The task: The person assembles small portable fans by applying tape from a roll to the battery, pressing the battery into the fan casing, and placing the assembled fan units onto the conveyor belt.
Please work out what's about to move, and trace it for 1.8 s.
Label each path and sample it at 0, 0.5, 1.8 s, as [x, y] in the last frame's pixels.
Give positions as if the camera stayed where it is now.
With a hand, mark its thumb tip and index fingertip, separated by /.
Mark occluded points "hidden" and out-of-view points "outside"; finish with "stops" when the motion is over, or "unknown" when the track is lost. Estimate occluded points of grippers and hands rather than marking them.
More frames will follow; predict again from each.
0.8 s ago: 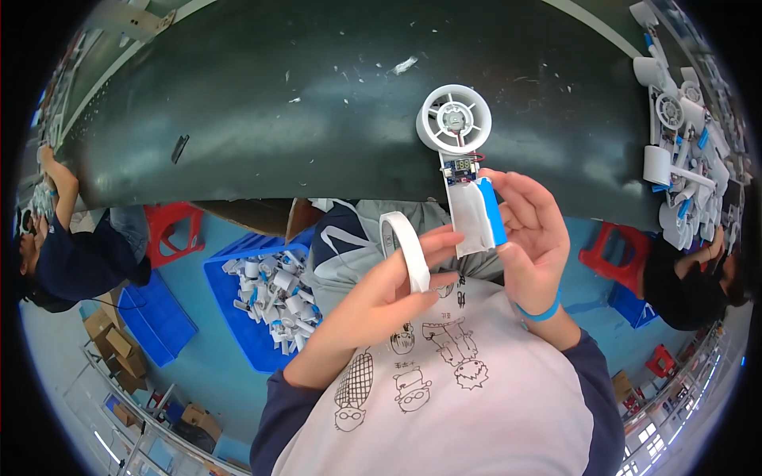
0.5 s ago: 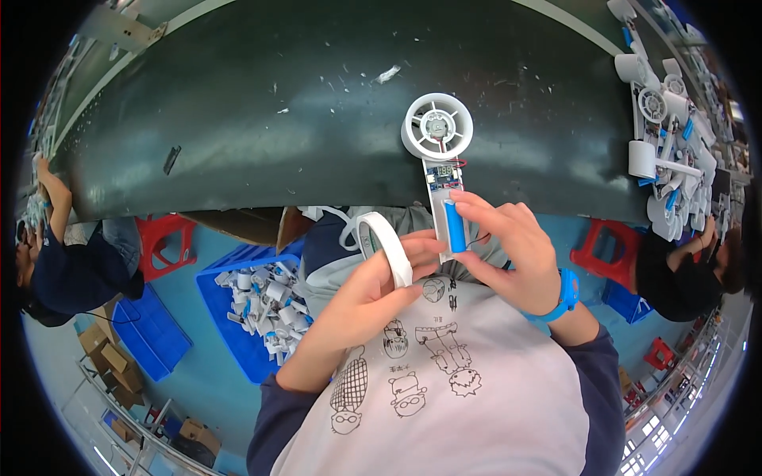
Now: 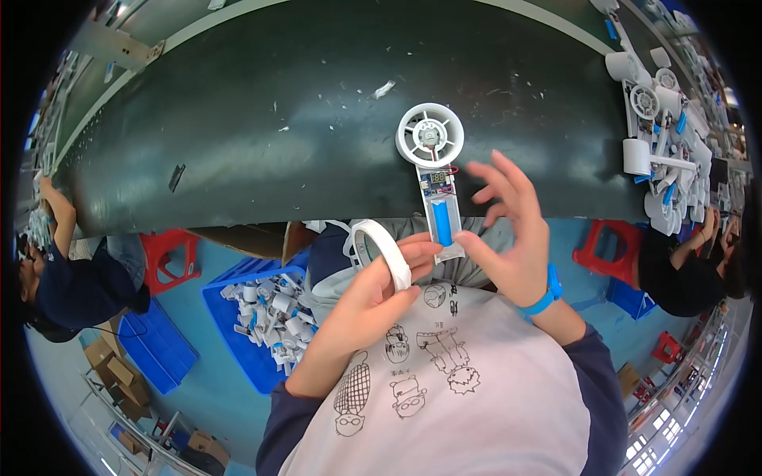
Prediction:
white fan casing: [436, 175] outside outside
blue battery: [442, 223] outside outside
white tape roll: [382, 253] [381, 239] [438, 221]
left hand: [414, 294]/[439, 248] [420, 286]/[445, 246] [462, 294]/[481, 286]
right hand: [462, 239]/[465, 181] outside [473, 14]/[461, 8]

